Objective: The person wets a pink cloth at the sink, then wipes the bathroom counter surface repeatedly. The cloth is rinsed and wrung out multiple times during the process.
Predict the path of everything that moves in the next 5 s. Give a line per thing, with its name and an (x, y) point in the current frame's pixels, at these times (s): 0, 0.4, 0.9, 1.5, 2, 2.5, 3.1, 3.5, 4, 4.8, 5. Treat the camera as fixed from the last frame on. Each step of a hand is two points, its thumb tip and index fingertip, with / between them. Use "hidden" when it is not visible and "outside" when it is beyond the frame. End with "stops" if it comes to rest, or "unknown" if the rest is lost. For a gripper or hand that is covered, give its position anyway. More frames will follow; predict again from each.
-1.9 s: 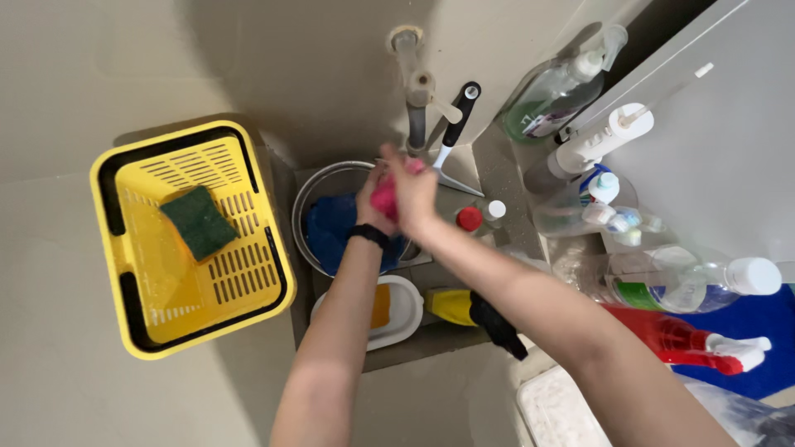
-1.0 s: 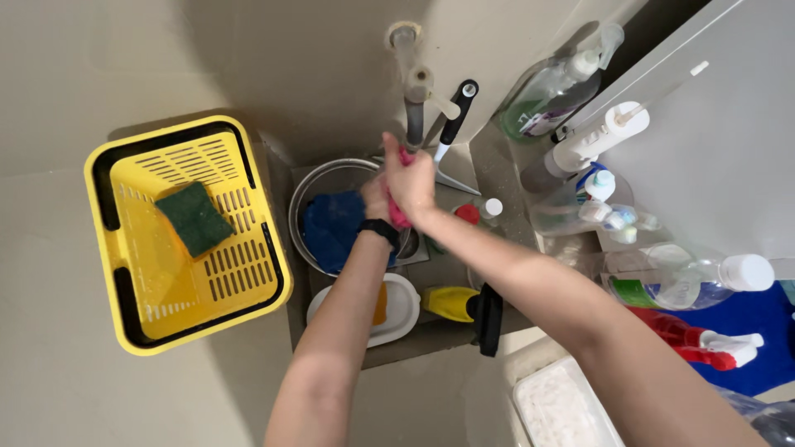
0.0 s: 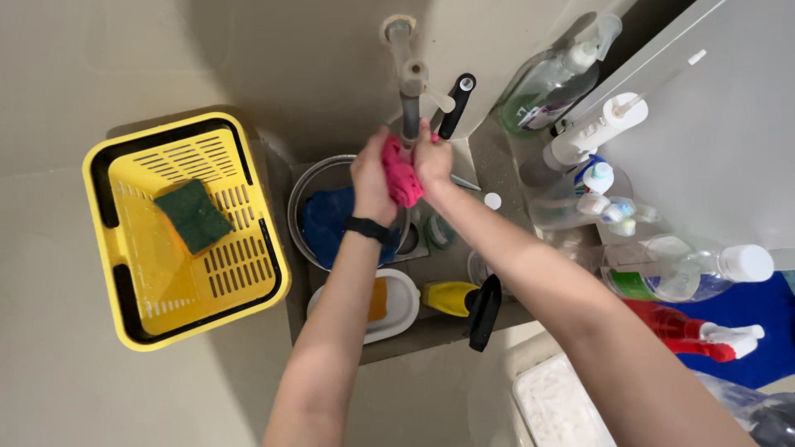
pink cloth: (401, 174) (402, 199) (381, 182) (410, 175) (385, 172) (382, 183) (388, 182) (400, 181) (381, 186) (388, 191) (396, 180)
left hand: (381, 137)/(391, 143) (385, 149)/(393, 157) (353, 136)/(332, 135) (412, 172)/(388, 154) (336, 115)/(343, 121) (371, 166)/(390, 162) (371, 158)/(391, 154) (382, 152)/(393, 149) (380, 159)/(398, 156) (373, 160)/(392, 156) (377, 150)/(392, 143)
right hand: (422, 120)/(408, 145) (384, 134)/(394, 167) (397, 159)/(380, 145) (412, 141)/(399, 140) (391, 181)/(389, 177) (373, 148)/(378, 162) (390, 130)/(391, 149) (395, 135)/(400, 142) (362, 159)/(382, 172) (373, 150)/(382, 160) (395, 126)/(401, 136)

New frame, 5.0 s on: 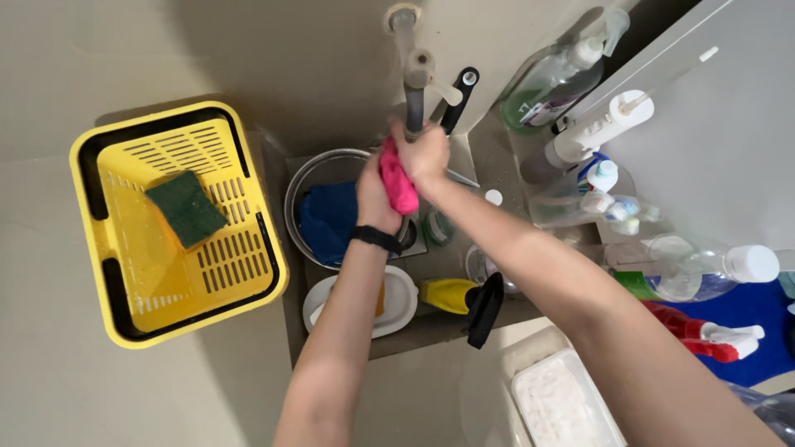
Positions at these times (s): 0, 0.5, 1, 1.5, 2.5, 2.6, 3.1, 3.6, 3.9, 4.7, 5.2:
pink cloth: (397, 179) (397, 195) (396, 193) (381, 231) (384, 262) (379, 263) (383, 251) (388, 239) (391, 230) outside outside
white faucet handle: (445, 91) (445, 91) (445, 91) (417, 101) (431, 179) stops
left hand: (378, 148)/(394, 141) (383, 151)/(401, 149) (382, 150)/(394, 147) (363, 178)/(374, 194) (386, 173)/(389, 167) (376, 171)/(380, 164) (344, 161)/(348, 156) (341, 166)/(345, 161) (352, 178)/(358, 174) outside outside
right hand: (396, 124)/(403, 134) (386, 134)/(391, 149) (396, 147)/(394, 160) (408, 109)/(421, 125) (356, 252)/(355, 220) (349, 244)/(352, 215) (353, 230)/(356, 211) (356, 243)/(357, 222) (365, 264)/(367, 226) outside outside

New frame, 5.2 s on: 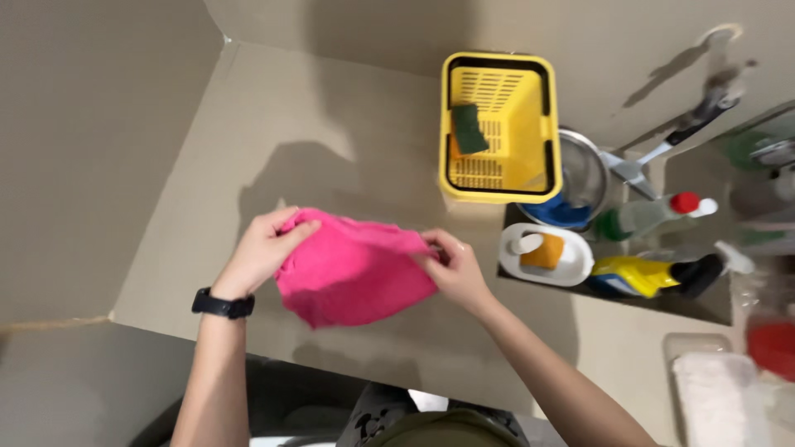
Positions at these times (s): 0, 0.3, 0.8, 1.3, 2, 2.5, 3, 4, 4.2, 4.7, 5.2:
pink cloth: (355, 269) (348, 256) (382, 238) (397, 226) (421, 236) (425, 255) (374, 297) (264, 329) (214, 327) (312, 165) (215, 331)
yellow plastic basket: (499, 128) (499, 128) (499, 134) (563, 169) (558, 180) stops
left hand: (316, 223)/(317, 217) (318, 227)/(299, 214) (419, 255)/(412, 219) (433, 234)/(428, 197) (403, 255)/(390, 220) (390, 253)/(382, 223) (322, 255)/(312, 235) (98, 370)/(86, 363) (96, 381)/(87, 372) (106, 386)/(95, 377) (91, 403)/(84, 392)
right hand: (415, 254)/(412, 244) (496, 222)/(498, 225) (548, 169)/(554, 174) (608, 197)/(614, 204) (402, 302)/(408, 280) (343, 329)/(349, 300) (341, 336)/(344, 288) (241, 391)/(218, 341) (202, 385)/(177, 349) (286, 186)/(290, 148) (199, 392)/(178, 346)

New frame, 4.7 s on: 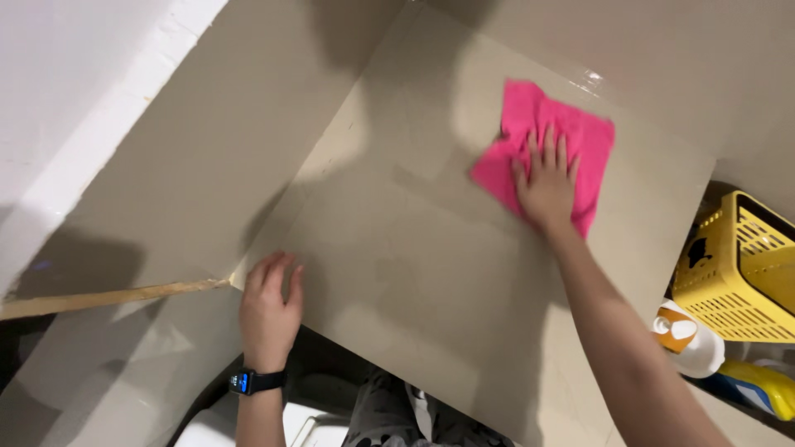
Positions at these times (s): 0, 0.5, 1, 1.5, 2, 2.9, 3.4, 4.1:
pink cloth: (547, 155) (385, 266) (400, 217) (310, 267) (371, 147) (318, 241) (397, 62) (510, 77)
left hand: (297, 269)/(289, 256) (286, 280)/(279, 265) (242, 347)/(232, 334) (259, 330)/(251, 315) (233, 294)/(228, 279) (268, 263)/(267, 252) (294, 213)/(295, 200) (357, 183)/(360, 171)
right hand: (510, 162)/(530, 129) (350, 316)/(345, 263) (359, 258)/(366, 207) (274, 301)/(264, 261) (325, 163)/(346, 121) (281, 257)/(284, 220) (365, 59)/(386, 23) (489, 68)/(514, 39)

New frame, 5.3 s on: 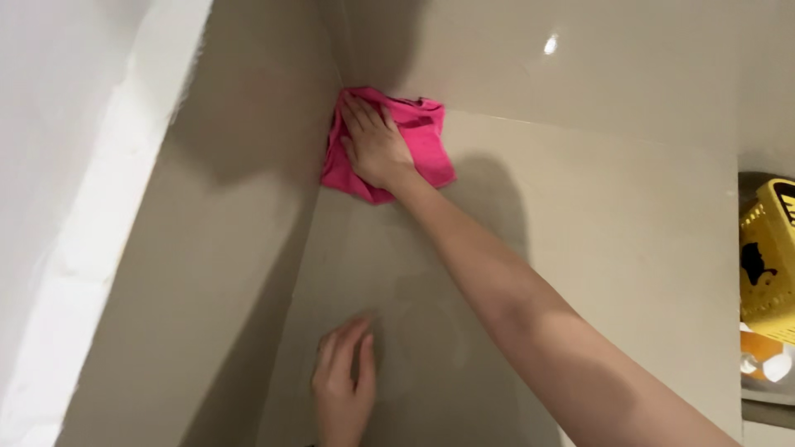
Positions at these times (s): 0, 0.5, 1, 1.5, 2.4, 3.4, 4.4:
pink cloth: (389, 143) (499, 181) (650, 219) (551, 257) (620, 213) (615, 230) (473, 250)
left hand: (364, 338)/(362, 323) (403, 332)/(400, 316) (441, 347)/(438, 332) (530, 286)/(532, 261) (629, 210)/(620, 175) (611, 237)/(616, 199) (473, 256)/(457, 220)
right hand: (341, 141)/(342, 105) (450, 186)/(474, 138) (609, 195)/(658, 170) (502, 275)/(519, 227) (637, 215)/(661, 183) (624, 229)/(661, 202) (485, 266)/(495, 228)

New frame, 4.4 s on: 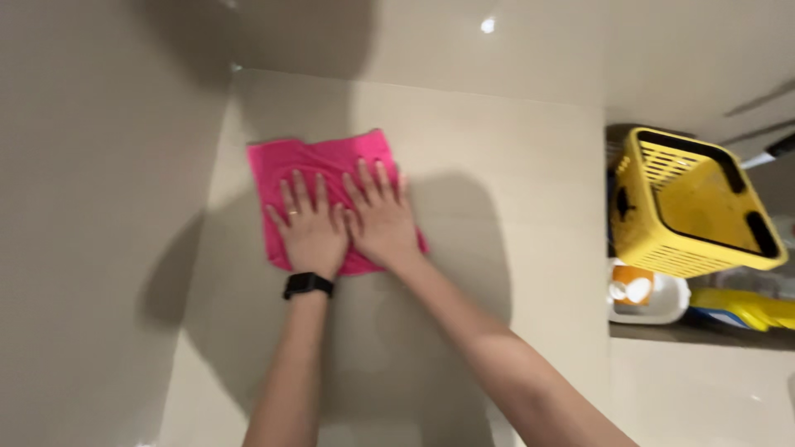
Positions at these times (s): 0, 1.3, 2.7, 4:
pink cloth: (335, 199) (334, 243) (597, 317) (280, 376)
left hand: (339, 205)/(317, 173) (338, 250)/(328, 219) (613, 337)/(604, 298) (279, 383)/(255, 355)
right hand: (347, 211)/(349, 173) (335, 248)/(347, 213) (615, 339)/(634, 305) (287, 399)/(281, 355)

